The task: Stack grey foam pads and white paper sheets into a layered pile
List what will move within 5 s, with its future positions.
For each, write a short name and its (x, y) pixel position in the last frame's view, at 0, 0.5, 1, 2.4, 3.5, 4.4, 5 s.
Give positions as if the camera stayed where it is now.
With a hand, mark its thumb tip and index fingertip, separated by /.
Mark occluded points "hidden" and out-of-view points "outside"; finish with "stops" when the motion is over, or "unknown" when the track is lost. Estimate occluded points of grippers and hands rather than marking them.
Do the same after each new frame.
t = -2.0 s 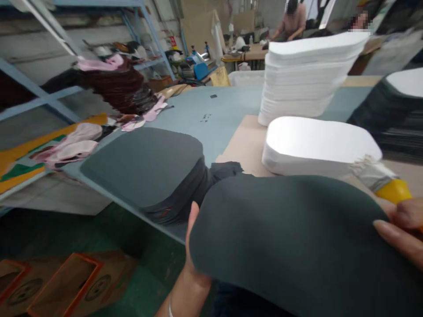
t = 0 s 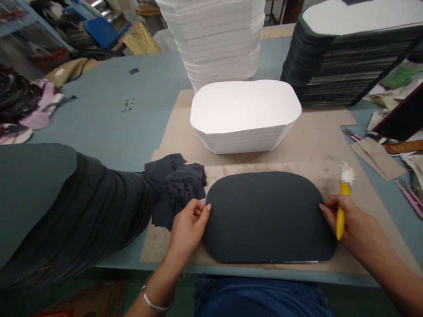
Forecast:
yellow-handled glue brush: (344, 201) (342, 212) (349, 52) (270, 43) (269, 95) (407, 75) (366, 66)
left hand: (211, 206)/(204, 214) (204, 213)/(203, 199) (250, 159)/(250, 141) (262, 150)/(258, 130) (237, 77)/(238, 100) (283, 99)/(271, 102) (283, 98)/(282, 95)
right hand: (321, 210)/(328, 207) (316, 220)/(326, 218) (333, 20)/(315, 61) (258, 54)/(260, 59) (253, 106)/(258, 114) (363, 75)/(356, 90) (328, 86)/(333, 84)

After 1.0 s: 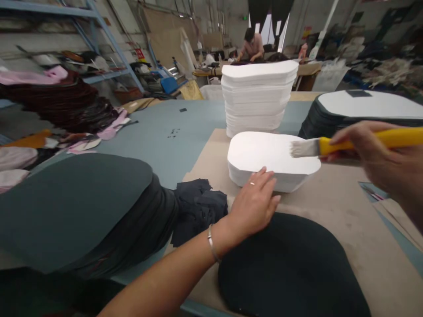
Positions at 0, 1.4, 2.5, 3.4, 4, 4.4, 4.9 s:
yellow-handled glue brush: (357, 143) (296, 115) (297, 152) (406, 159) (373, 145) (367, 198) (400, 236)
left hand: (278, 198)/(278, 182) (286, 192)/(284, 174) (272, 135)/(268, 148) (305, 153)/(295, 152) (305, 151)/(305, 150) (300, 147)/(299, 143) (301, 146)/(300, 144)
right hand: (344, 129)/(333, 140) (287, 120)/(287, 123) (285, 159)/(287, 163) (371, 154)/(368, 160) (345, 153)/(349, 152) (336, 214)/(348, 210) (367, 250)/(378, 249)

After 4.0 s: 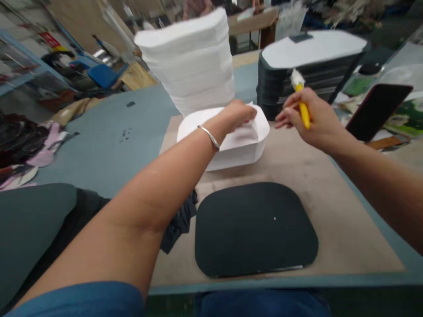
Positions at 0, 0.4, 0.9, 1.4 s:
yellow-handled glue brush: (301, 99) (299, 156) (328, 182) (329, 138)
left hand: (254, 122)/(251, 120) (249, 118)/(247, 114) (249, 117)/(247, 115) (247, 118)/(242, 115)
right hand: (279, 114)/(284, 112) (278, 179)/(287, 172) (307, 202)/(314, 198) (299, 158)/(314, 148)

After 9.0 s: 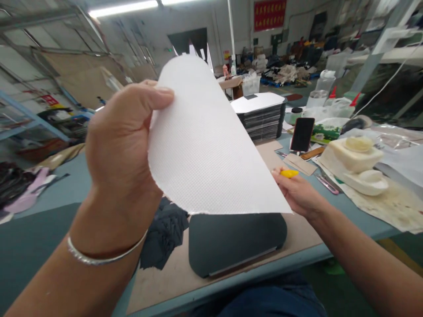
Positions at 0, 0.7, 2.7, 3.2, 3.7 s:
yellow-handled glue brush: (288, 174) (282, 197) hidden (281, 196) (280, 197)
white oval paper sheet: (205, 150) (236, 230) (235, 225) stops
left hand: (160, 104)/(176, 93) (190, 234)/(184, 246) (197, 234)/(192, 242) (197, 235)/(193, 243) (195, 234)/(189, 241)
right hand: (270, 172)/(275, 178) (270, 208)/(277, 206) unknown

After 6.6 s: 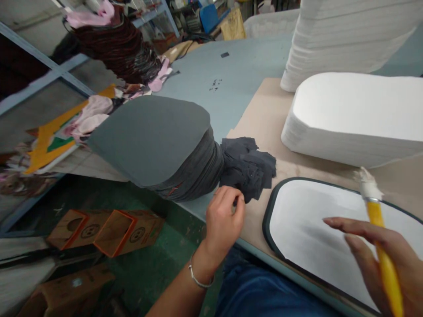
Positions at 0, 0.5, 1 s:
yellow-handled glue brush: (381, 245) outside (395, 203)
small black fabric patch: (235, 203) (355, 231) (346, 200)
left hand: (240, 196)/(244, 201) (344, 233)/(334, 214) (331, 200)/(335, 180)
right hand: (332, 241)/(333, 226) (378, 249)/(403, 251) (364, 205)/(367, 202)

